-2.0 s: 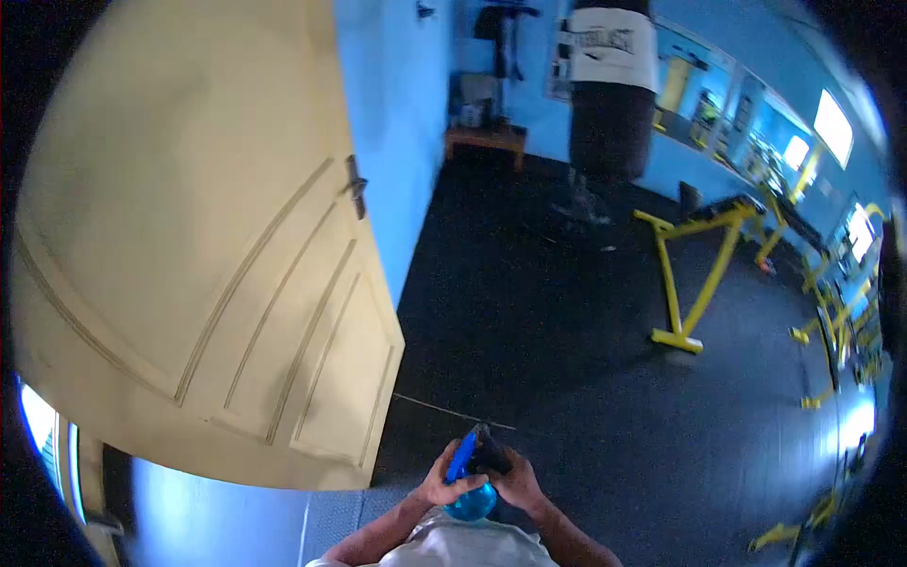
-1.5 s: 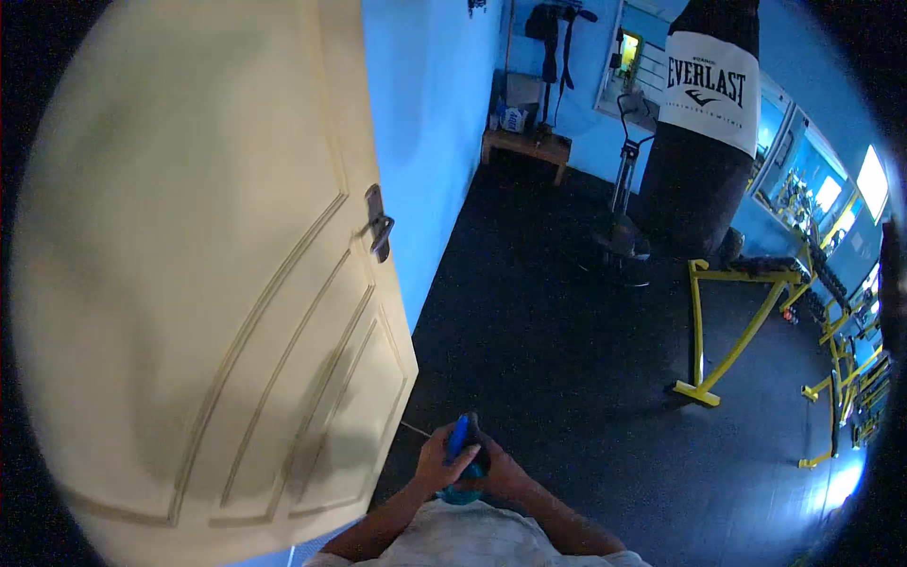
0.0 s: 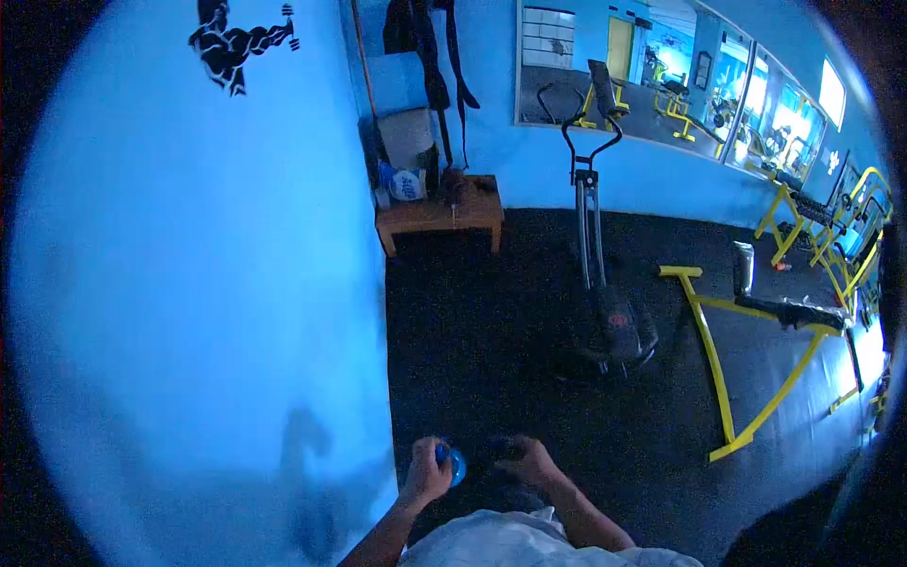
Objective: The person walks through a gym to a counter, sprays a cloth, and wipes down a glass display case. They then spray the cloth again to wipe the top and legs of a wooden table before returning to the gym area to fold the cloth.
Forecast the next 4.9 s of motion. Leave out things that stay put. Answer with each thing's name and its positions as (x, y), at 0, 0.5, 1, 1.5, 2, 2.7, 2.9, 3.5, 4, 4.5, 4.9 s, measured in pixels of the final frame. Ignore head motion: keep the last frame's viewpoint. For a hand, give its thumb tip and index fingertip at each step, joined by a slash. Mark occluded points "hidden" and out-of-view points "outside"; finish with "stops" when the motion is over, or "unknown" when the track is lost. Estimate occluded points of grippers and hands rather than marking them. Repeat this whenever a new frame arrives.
blue spray bottle: (449, 465) (454, 338) (459, 240) (468, 204) (466, 192) (468, 191) (471, 205) (473, 199) stops
dark blue-grey cloth: (502, 451) (494, 281) (504, 224) (501, 189) (493, 152) (490, 174) (491, 169) (497, 163) (494, 132) (488, 131) (490, 88)
left hand: (446, 456)/(441, 442) (457, 332)/(456, 325) (465, 232)/(463, 232) (472, 193)/(471, 195) (468, 182)/(465, 185) (473, 186)/(470, 184) (473, 202)/(471, 198) (477, 195)/(471, 191) (487, 126)/(489, 130) (478, 117)/(476, 122) (480, 91)/(478, 85)
right hand: (492, 465)/(497, 446) (497, 292)/(500, 281) (498, 226)/(504, 225) (497, 185)/(500, 188) (491, 151)/(491, 153) (491, 171)/(492, 174) (492, 166)/(493, 169) (504, 155)/(501, 165) (500, 132)/(504, 137) (498, 139)/(496, 141) (518, 77)/(510, 79)

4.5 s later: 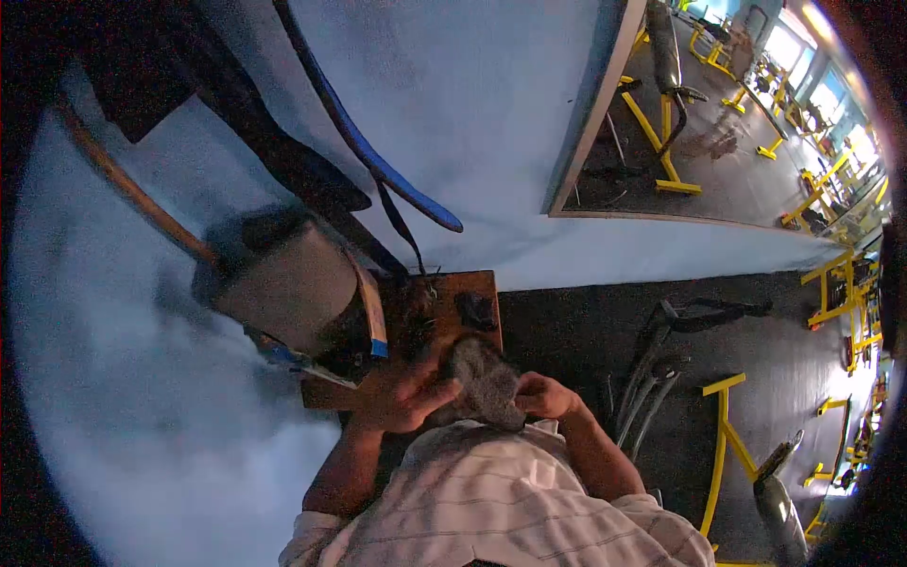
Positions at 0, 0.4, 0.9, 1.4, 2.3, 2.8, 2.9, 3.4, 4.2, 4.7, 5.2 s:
dark blue-grey cloth: (482, 383) (502, 373) (480, 382) (493, 370) (498, 379) (476, 349) (488, 358) (483, 383) (481, 371) stops
dark blue-grey cloth: (475, 309) (475, 309) (475, 309) (475, 309) (475, 309) (475, 309) (475, 309) (475, 309) (484, 330) (535, 385) (503, 366)
left hand: (451, 389)/(447, 368) (451, 395)/(445, 341) (465, 389)/(472, 353) (427, 413)/(429, 372) (447, 393)/(440, 377) (493, 362)/(490, 359) (475, 366)/(479, 364) (476, 398)/(461, 401) (473, 418)/(461, 396) (508, 389)/(511, 364) (484, 312)/(496, 320)
right hand: (509, 409)/(504, 398) (655, 341)/(615, 320) (510, 364)/(485, 383) (553, 358)/(552, 337) (542, 381)/(541, 365) (484, 364)/(483, 344) (491, 368)/(488, 356) (491, 377)/(490, 372) (490, 345)/(490, 343) (564, 395)/(557, 380) (576, 319)/(545, 324)

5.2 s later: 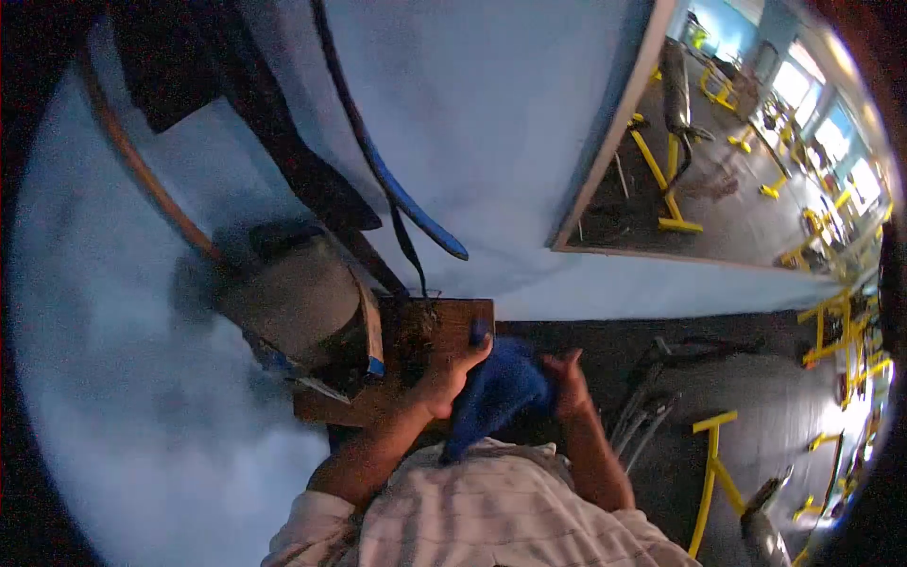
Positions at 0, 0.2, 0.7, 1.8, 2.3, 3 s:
dark blue-grey cloth: (499, 390) (470, 394) (436, 388) (481, 419) (462, 381) (457, 401)
left hand: (484, 336)/(495, 345) (448, 373)/(468, 369) (413, 399)/(424, 354) (419, 434)/(421, 418) (415, 367)/(405, 366) (436, 406)/(433, 379)
right hand: (572, 350)/(541, 353) (517, 374)/(497, 357) (535, 378)/(490, 386) (528, 428)/(533, 397) (506, 359)/(513, 357) (481, 394)/(473, 378)

